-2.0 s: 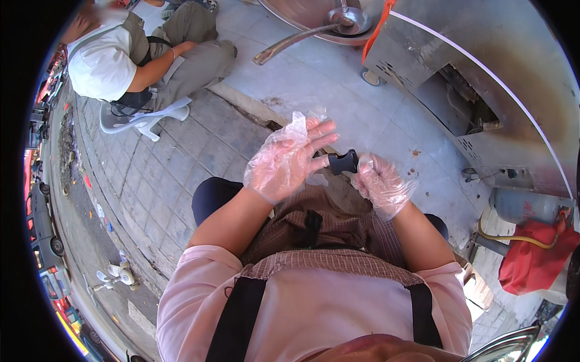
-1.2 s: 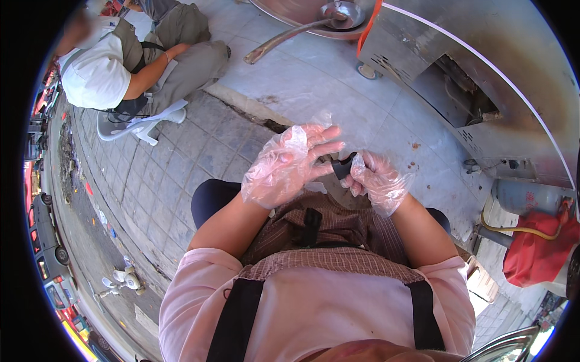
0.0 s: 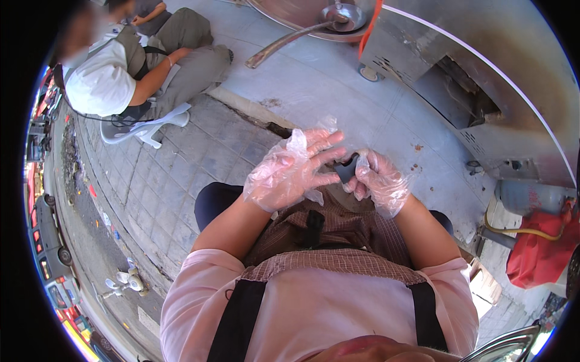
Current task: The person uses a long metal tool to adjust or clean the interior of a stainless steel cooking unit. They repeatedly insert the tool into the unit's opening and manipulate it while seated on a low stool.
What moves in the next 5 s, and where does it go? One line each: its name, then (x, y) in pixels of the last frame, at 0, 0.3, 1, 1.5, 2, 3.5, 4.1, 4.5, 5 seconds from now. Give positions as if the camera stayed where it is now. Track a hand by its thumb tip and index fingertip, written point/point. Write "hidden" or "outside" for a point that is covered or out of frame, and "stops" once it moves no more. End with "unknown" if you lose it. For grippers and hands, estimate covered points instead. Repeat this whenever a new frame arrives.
small black plastic knob: (347, 169) (357, 164) (357, 163) (357, 160) (360, 158) (349, 171) (352, 174) (344, 183) (340, 190)
left hand: (290, 158)/(328, 131) (305, 157)/(335, 127) (310, 155)/(334, 126) (311, 146)/(328, 126) (315, 146)/(328, 132) (318, 165)/(332, 141) (306, 177)/(330, 140) (304, 178)/(329, 143) (303, 189)/(334, 151)
right hand: (357, 165)/(348, 165) (363, 161)/(359, 154) (363, 162)/(359, 155) (363, 160)/(362, 143) (365, 160)/(368, 144) (338, 175)/(339, 158) (339, 175)/(345, 160) (334, 190)/(339, 172) (332, 198)/(335, 180)

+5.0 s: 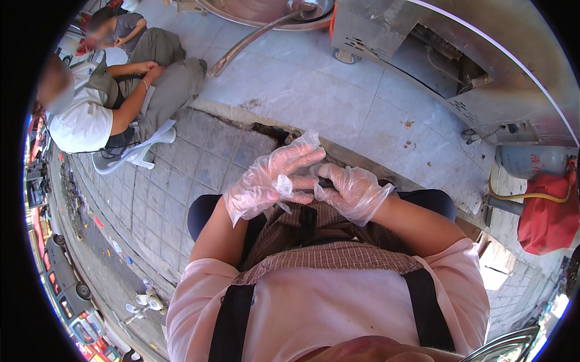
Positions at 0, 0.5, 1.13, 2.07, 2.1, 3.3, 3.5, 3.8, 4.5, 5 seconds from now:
small black plastic knob: (325, 183) (336, 169) (342, 157) (352, 153) (352, 152) (341, 158) (336, 158) stops
left hand: (277, 192)/(309, 144) (290, 182)/(317, 136) (297, 175)/(322, 132) unknown
right hand: (319, 192)/(319, 173) (326, 176)/(327, 153) (335, 164)/(336, 154) (341, 158)/(333, 143) (341, 157)/(333, 142) (330, 165)/(329, 150) (329, 167)/(327, 152) (328, 168)/(326, 155) (326, 167)/(326, 152) (332, 151)/(331, 152)

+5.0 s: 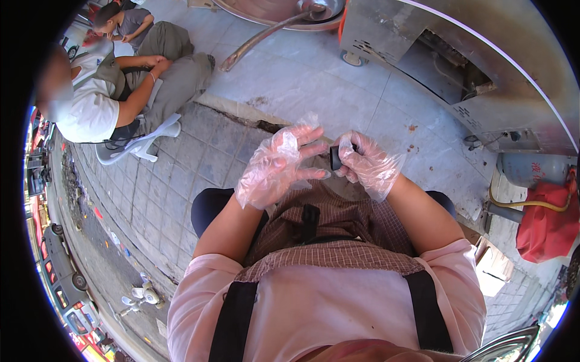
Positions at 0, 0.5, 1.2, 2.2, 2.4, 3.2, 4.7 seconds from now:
small black plastic knob: (338, 157) (333, 165) (334, 165) (336, 162) (335, 162) (313, 143) (326, 163)
left hand: (283, 158)/(310, 126) (278, 162)/(311, 128) (282, 159)/(313, 127) (295, 169)/(324, 140) (301, 172)/(326, 140) (286, 146)/(298, 121) (309, 157)/(304, 126)
right hand: (337, 150)/(336, 152) (331, 167)/(330, 161) (331, 165)/(332, 162) (325, 172)/(329, 162) (324, 167)/(328, 157) (341, 147)/(342, 125) (329, 172)/(334, 169)

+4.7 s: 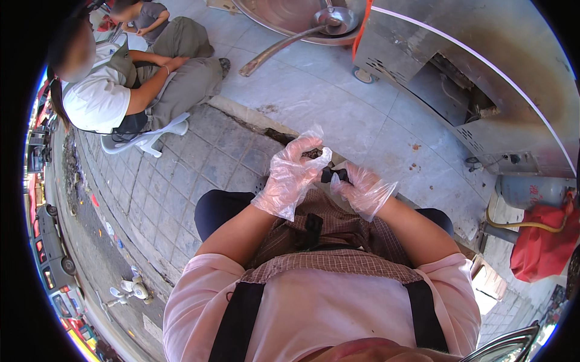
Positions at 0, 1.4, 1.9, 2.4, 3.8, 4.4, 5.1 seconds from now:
left hand: (320, 168)/(315, 138) (340, 192)/(345, 176) (261, 123)/(264, 119) (278, 130)/(275, 123) (322, 220)/(317, 205) (306, 208)/(305, 198) (309, 225)/(317, 218)
right hand: (335, 184)/(340, 182) (321, 198)/(320, 188) (319, 170)/(320, 165) (323, 183)/(319, 171) (403, 238)/(417, 218) (399, 207)/(408, 205) (424, 208)/(429, 195)

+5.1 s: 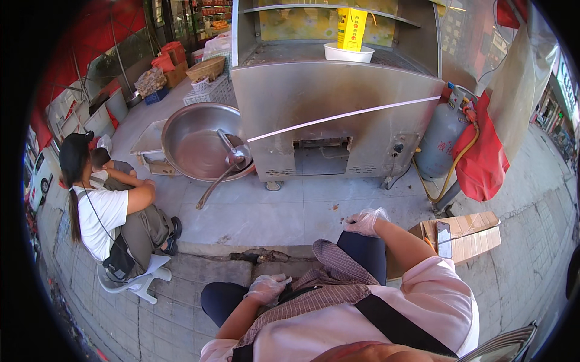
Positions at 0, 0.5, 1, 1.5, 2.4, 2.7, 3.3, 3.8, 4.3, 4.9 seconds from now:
left hand: (282, 288)/(286, 283) (294, 283)/(286, 278) (293, 286)/(301, 276) (304, 274)/(305, 274) (248, 246)/(240, 259) (260, 226)/(254, 239) (288, 191)/(285, 200) (305, 194)/(305, 200) (324, 173)/(326, 176) (321, 176)/(313, 168)
right hand: (346, 228)/(349, 221) (350, 244)/(346, 227) (352, 251)/(341, 241) (354, 246)/(343, 240) (350, 193)/(349, 194) (374, 90)/(376, 96) outside outside unknown

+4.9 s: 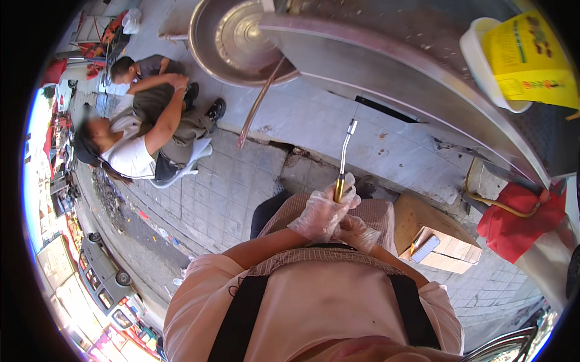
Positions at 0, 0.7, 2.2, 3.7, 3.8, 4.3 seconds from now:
long gold and silver lighter: (342, 174) (313, 157) (329, 213) (322, 206) (322, 203) (336, 155)
left hand: (351, 209)/(353, 183) (314, 186)/(318, 171) (314, 234)/(333, 227) (320, 218)/(327, 216) (320, 215)/(326, 213) (332, 163)/(333, 167)
right hand: (332, 231)/(329, 223) (308, 196)/(309, 186) (316, 236)/(317, 228) (328, 232)/(332, 230) (334, 229)/(338, 228) (436, 145)/(436, 146)

